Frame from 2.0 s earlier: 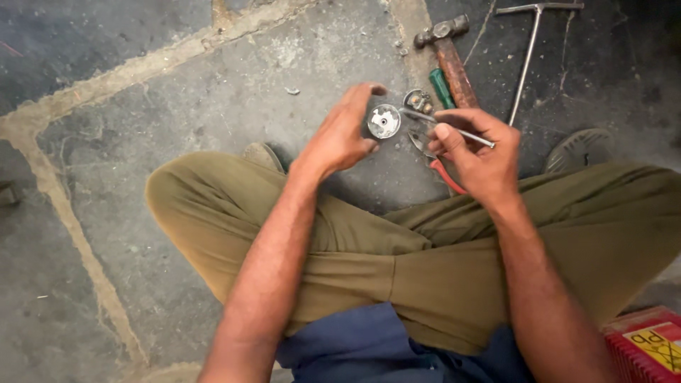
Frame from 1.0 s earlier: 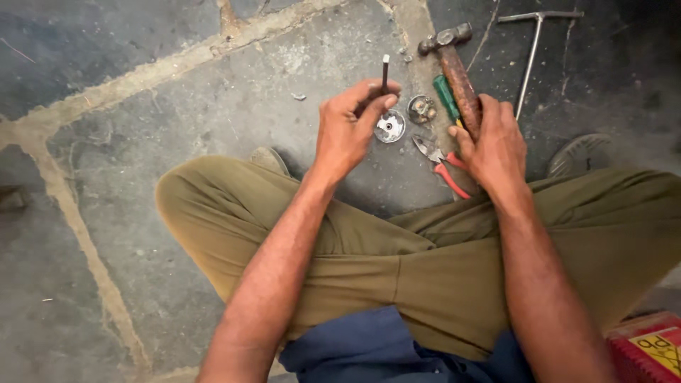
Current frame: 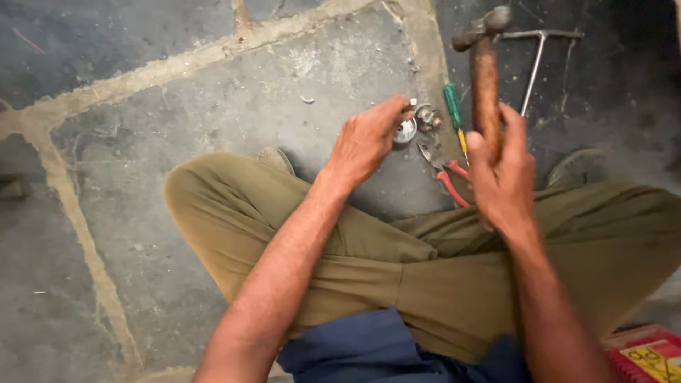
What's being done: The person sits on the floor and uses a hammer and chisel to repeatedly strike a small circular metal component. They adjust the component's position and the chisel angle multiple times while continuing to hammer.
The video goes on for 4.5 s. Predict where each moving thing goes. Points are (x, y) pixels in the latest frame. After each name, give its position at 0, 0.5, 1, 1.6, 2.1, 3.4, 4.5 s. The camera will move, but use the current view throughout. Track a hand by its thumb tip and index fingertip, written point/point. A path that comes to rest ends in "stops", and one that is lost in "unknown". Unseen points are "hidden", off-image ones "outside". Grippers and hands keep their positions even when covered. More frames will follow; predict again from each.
wooden-handled ball-peen hammer: (485, 96) (521, 134) (529, 140) (516, 140) (500, 161) (527, 145) (538, 125)
thin steel chisel: (408, 114) (408, 95) (395, 96) (407, 111) (406, 111) (419, 110) (416, 106)
left hand: (406, 121)/(406, 109) (414, 115)/(418, 110) (399, 100)/(406, 95) (408, 113)/(416, 102) (408, 116)/(416, 101) (412, 119)/(422, 100) (411, 119)/(417, 106)
right hand: (472, 136)/(497, 110) (495, 187)/(519, 154) (500, 185)/(515, 161) (491, 188)/(506, 160) (485, 217)/(515, 177) (506, 202)/(552, 135) (530, 192)/(572, 120)

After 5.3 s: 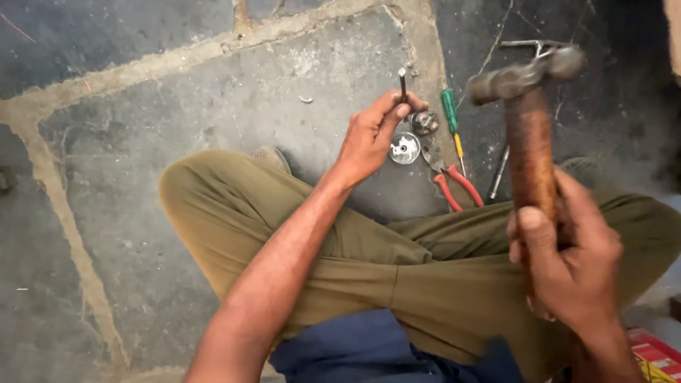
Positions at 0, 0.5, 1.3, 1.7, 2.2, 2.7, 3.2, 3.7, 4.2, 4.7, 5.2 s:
wooden-handled ball-peen hammer: (530, 154) (525, 164) (506, 167) (511, 169) (481, 162) (480, 160) (559, 147) (543, 137) (489, 150) (505, 114) (505, 127)
thin steel chisel: (404, 100) (401, 112) (405, 125) (405, 119) (404, 125) (404, 119) (412, 117) (415, 118) (411, 122) (384, 78) (387, 132)
left hand: (404, 109)/(415, 104) (401, 122)/(409, 114) (401, 131)/(413, 114) (404, 129)/(410, 113) (401, 133)/(413, 114) (404, 128)/(411, 111) (408, 128)/(416, 114) (410, 131)/(419, 117) (408, 131)/(419, 118) (386, 94)/(396, 96) (390, 140)/(392, 132)
right hand: (524, 209)/(537, 164) (523, 213)/(527, 174) (509, 218)/(516, 173) (512, 224)/(530, 174) (492, 208)/(516, 149) (493, 203)/(514, 135) (540, 208)/(584, 147) (516, 187)/(545, 117) (505, 183)/(527, 119) (494, 145)/(497, 142) (498, 124)/(489, 138)

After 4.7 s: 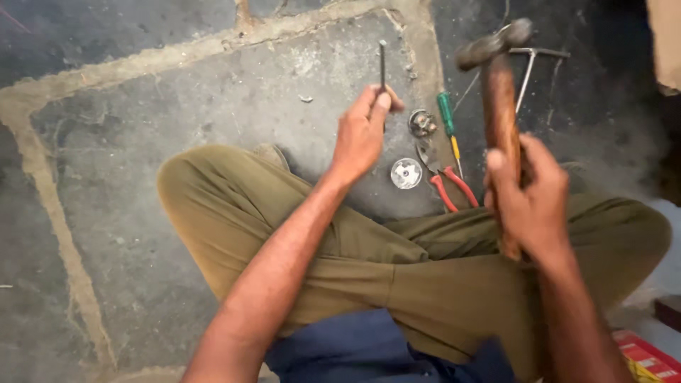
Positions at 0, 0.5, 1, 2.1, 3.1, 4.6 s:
wooden-handled ball-peen hammer: (501, 119) (500, 133) (495, 133) (493, 129) (482, 136) (488, 133)
thin steel chisel: (383, 81) (385, 135) (378, 134) (397, 101) (388, 99) (384, 112)
silver cylindrical metal component: (405, 173) (405, 173) (404, 171) (396, 146) (398, 137) (386, 150)
left hand: (386, 96)/(395, 99) (388, 142)/(391, 134) (384, 145)/(388, 136) (399, 110)/(414, 105) (393, 110)/(400, 107) (389, 124)/(392, 117)
right hand: (490, 149)/(492, 147) (493, 130)/(484, 143) (491, 123)/(482, 134) (485, 122)/(474, 136) (479, 125)/(465, 144) (477, 136)/(470, 151)

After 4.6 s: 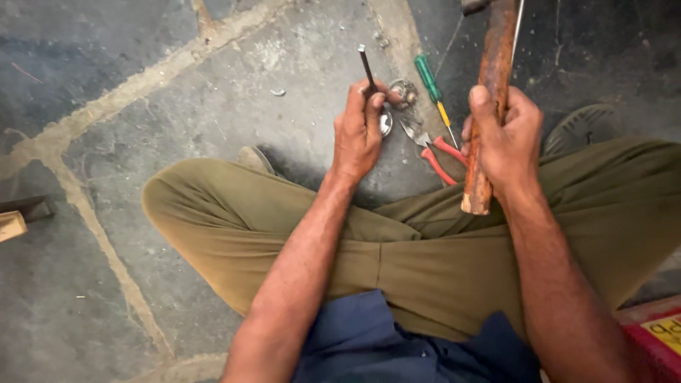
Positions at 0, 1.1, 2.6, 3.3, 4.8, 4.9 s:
wooden-handled ball-peen hammer: (492, 83) (478, 134) (593, 84) (550, 71) (476, 53) (476, 53)
thin steel chisel: (372, 83) (396, 98) (407, 86) (407, 85) hidden (434, 97)
silver cylindrical metal component: (381, 123) hidden hidden hidden (409, 108) (408, 105)
left hand: (379, 94)/(382, 86) (391, 106)/(399, 82) (398, 104)/(405, 83) (402, 103)/(408, 87) (418, 116)/(415, 76) (420, 115)/(413, 74)
right hand: (477, 90)/(475, 108) (481, 175)/(498, 100) (544, 142)/(608, 38) (531, 135)/(584, 48) (432, 80)/(440, 67) (451, 84)/(464, 82)

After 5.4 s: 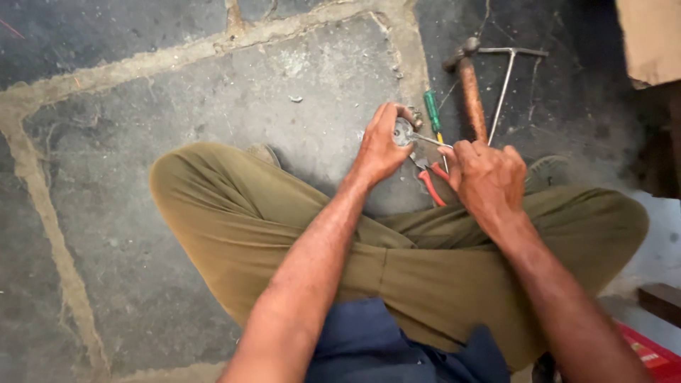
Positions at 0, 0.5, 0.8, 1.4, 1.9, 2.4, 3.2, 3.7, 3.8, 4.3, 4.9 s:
thin steel chisel: (437, 143) (441, 139) (438, 145) (434, 148) (436, 139) (437, 132) (437, 126) (425, 124) (430, 127) (426, 137) (493, 116)
left hand: (410, 139)/(407, 118) (412, 138)/(405, 112) (416, 143)/(412, 117) (418, 146)/(414, 121) (415, 140)/(414, 120) (410, 127)/(404, 104) (411, 125)/(405, 104) (413, 129)/(407, 108) (415, 130)/(408, 108) (412, 127)/(398, 100) (422, 133)/(401, 106)
right hand: (442, 153)/(462, 164) (456, 159)/(454, 144) (443, 160)/(445, 149) (434, 165)/(444, 161) (441, 160)/(449, 148) (446, 136)/(444, 129) (449, 140)/(441, 127) (438, 139)/(445, 139) (445, 148)/(451, 136) (430, 142)/(433, 138) (494, 121)/(482, 129)

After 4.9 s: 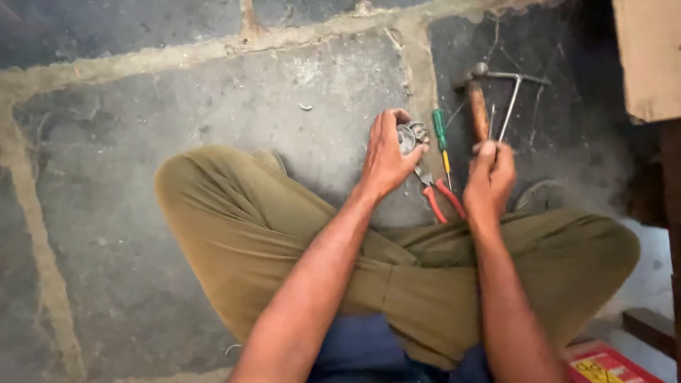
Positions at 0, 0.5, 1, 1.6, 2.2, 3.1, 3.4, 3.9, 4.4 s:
wooden-handled ball-peen hammer: (480, 121) (480, 121) (480, 121) (480, 121) (480, 121) (480, 121) (480, 121) (499, 130) (514, 138)
thin steel chisel: (491, 136) (474, 135) (467, 132) (521, 145) (427, 168) (450, 176) (395, 101) (393, 122) (400, 136)
silver cylindrical metal component: (403, 139) (384, 145) (377, 143) (380, 139) (391, 126) (394, 148) (395, 157) stops
left hand: (421, 148)/(403, 119) (366, 160)/(387, 138) (377, 160)/(371, 118) (387, 117)/(390, 141) (400, 146)/(389, 124) (417, 183)/(430, 159) (409, 125)/(416, 118) (400, 137)/(397, 127) (414, 148)/(404, 137)
right hand: (491, 141)/(479, 147) (472, 141)/(464, 146) (465, 141)/(459, 141) (518, 157)/(537, 132) (435, 167)/(442, 145) (446, 169)/(441, 169) (469, 155)/(500, 133) (477, 143)/(482, 148) (494, 156)/(493, 162)

